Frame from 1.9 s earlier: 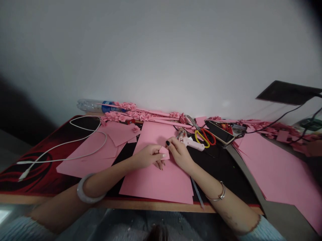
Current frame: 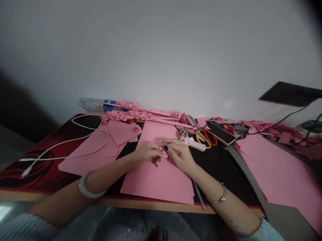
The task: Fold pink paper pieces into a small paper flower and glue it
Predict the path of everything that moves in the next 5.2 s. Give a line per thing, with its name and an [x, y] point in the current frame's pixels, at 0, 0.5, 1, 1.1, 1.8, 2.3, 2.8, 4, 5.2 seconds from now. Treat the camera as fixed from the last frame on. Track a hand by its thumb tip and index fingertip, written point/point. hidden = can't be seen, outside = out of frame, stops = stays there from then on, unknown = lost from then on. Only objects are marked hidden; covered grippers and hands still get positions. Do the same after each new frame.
left hand: [167, 155]/[162, 158] [167, 151]/[164, 156] [167, 154]/[165, 160] [167, 155]/[164, 161] [167, 152]/[166, 158] [167, 148]/[167, 153] [167, 147]/[169, 152] [167, 148]/[168, 152] [164, 142]/[163, 154]
right hand: [168, 148]/[161, 149] [170, 147]/[161, 147] [166, 148]/[170, 152] [166, 149]/[171, 155] [166, 147]/[170, 153] [170, 141]/[167, 145] [167, 145]/[164, 147] [168, 144]/[165, 144] [167, 144]/[167, 145]

